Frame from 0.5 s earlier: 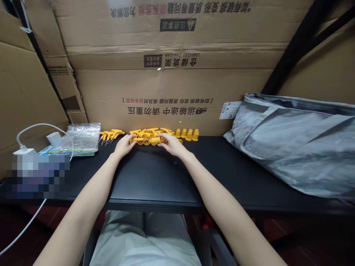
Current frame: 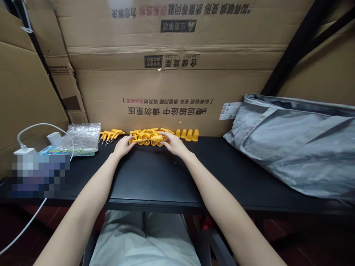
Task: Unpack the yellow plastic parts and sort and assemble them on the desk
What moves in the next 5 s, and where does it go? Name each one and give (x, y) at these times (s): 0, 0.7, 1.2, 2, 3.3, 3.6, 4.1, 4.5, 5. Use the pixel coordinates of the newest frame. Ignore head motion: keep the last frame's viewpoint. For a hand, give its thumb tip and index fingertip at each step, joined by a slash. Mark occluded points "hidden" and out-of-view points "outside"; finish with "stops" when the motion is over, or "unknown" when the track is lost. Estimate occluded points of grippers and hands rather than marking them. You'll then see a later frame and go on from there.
yellow T-handle corkscrew: (134, 140) (140, 141) (140, 141) (141, 140) (141, 142) (142, 140) (150, 124) (144, 123) (144, 128)
yellow plastic sleeve: (158, 138) (156, 141) (155, 142) (154, 140) (154, 141) (155, 139) (161, 130) (153, 130) hidden
left hand: (135, 142)/(135, 139) (140, 143)/(140, 140) (141, 143)/(142, 140) (141, 143)/(141, 139) (140, 145)/(141, 141) (141, 144)/(141, 135) (121, 143)/(113, 137) (121, 143)/(116, 139) (121, 143)/(117, 140)
right hand: (161, 142)/(157, 134) (157, 145)/(156, 138) (155, 143)/(157, 145) (155, 142)/(158, 140) (154, 144)/(156, 139) (156, 143)/(157, 137) (163, 136)/(162, 128) (155, 135)/(150, 128) (149, 137)/(144, 128)

